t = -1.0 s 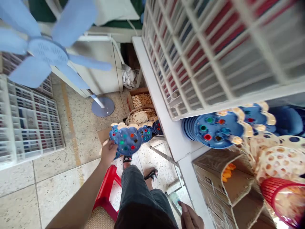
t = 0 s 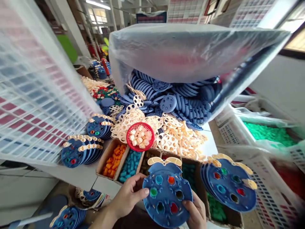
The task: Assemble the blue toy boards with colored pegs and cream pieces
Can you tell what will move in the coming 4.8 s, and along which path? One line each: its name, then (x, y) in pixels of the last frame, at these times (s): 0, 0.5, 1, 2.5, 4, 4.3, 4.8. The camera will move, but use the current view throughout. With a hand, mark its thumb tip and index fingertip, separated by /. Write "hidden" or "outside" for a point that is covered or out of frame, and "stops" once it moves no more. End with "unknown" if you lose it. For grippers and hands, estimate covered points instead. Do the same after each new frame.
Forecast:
blue toy board: (167, 196) (162, 190) (155, 184) (150, 182) (155, 183) (154, 182) (154, 193)
small cream plastic piece: hidden hidden hidden hidden hidden (146, 138) (170, 177)
left hand: (149, 191)/(151, 185) (136, 134)/(138, 131) (133, 134)/(138, 133) (141, 168)/(145, 162) (135, 136)/(137, 133) (147, 143)/(151, 138) (168, 181)/(172, 182)
right hand: (182, 198)/(177, 188) (178, 196)/(176, 189) (169, 190)/(169, 185) (165, 189)/(160, 188) (170, 193)/(165, 193) (169, 193)/(165, 194) (167, 199)/(164, 197)

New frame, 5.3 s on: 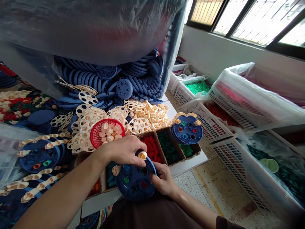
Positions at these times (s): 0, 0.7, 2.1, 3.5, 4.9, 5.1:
blue toy board: (136, 177) (171, 156) (203, 127) hidden hidden hidden
small cream plastic piece: (116, 170) (150, 141) (180, 121) hidden hidden hidden
small cream plastic piece: (142, 155) (184, 149) (211, 121) hidden hidden hidden
left hand: (145, 165)/(146, 157) (158, 143)/(160, 136) (187, 121)/(181, 116) outside unknown
right hand: (151, 177)/(147, 176) (183, 166)/(175, 164) (189, 172)/(180, 171) outside outside unknown

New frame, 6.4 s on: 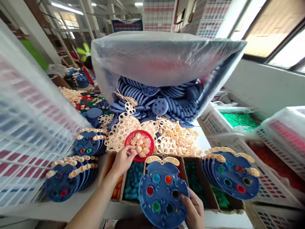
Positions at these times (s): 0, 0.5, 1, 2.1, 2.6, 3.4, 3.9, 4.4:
blue toy board: (163, 193) (161, 189) (166, 187) (161, 188) (156, 186) (152, 193) (152, 193) (151, 190)
small cream plastic piece: hidden hidden (141, 140) (146, 174) (140, 181) (135, 182) (132, 184) (133, 184)
left hand: (135, 151)/(136, 149) (141, 138)/(140, 133) (143, 141)/(142, 138) (150, 177)/(148, 159) (145, 184)/(151, 179) (139, 185)/(143, 181) (142, 186)/(146, 177) (144, 187)/(145, 181)

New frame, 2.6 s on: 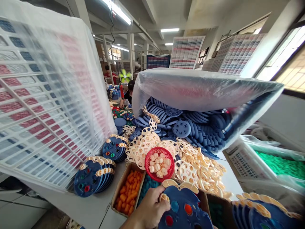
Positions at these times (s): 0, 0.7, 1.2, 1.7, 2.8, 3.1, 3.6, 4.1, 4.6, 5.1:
blue toy board: (183, 210) (177, 218) (179, 218) (182, 210) (187, 228) (183, 225) outside (181, 228) outside (196, 197)
small cream plastic piece: (165, 198) (159, 199) (158, 199) (160, 199) (167, 206) (162, 207) (162, 207) (161, 207) (183, 207) (185, 178)
small cream plastic piece: hidden hidden hidden hidden (155, 166) (164, 164) (204, 209) (195, 203) (225, 225) (212, 192)
left hand: (170, 204)/(176, 201) (164, 203)/(166, 200) (169, 204)/(170, 197) (173, 205)/(171, 200) (156, 169)/(157, 165) (169, 169)/(167, 162) (210, 215)/(207, 205) (199, 218)/(197, 210) (191, 212)/(193, 196) (191, 181)/(188, 178)

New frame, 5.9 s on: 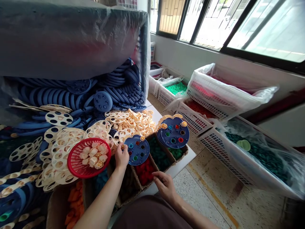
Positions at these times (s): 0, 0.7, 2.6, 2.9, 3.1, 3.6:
blue toy board: (136, 149) (141, 149) hidden hidden hidden (141, 142)
left hand: (125, 144)/(125, 143) (120, 160)/(118, 154) outside outside outside outside
right hand: (153, 176)/(149, 178) (144, 179)/(143, 179) unknown

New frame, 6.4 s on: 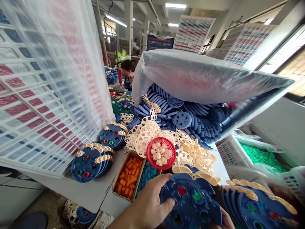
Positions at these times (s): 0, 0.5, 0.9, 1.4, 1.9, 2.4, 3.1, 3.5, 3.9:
blue toy board: (190, 202) (187, 205) (186, 206) (184, 208) (190, 211) (192, 214) (191, 214) (188, 212) (187, 210)
small cream plastic piece: hidden hidden hidden hidden hidden hidden (161, 155) (156, 154) (165, 162)
left hand: (172, 201)/(177, 176) (152, 176)/(151, 170) (127, 169)/(126, 166) (135, 175)/(139, 168) (159, 161)/(160, 156) (160, 156)/(162, 149) (161, 157)/(163, 152) (162, 155)/(160, 152) (169, 162)/(167, 165)

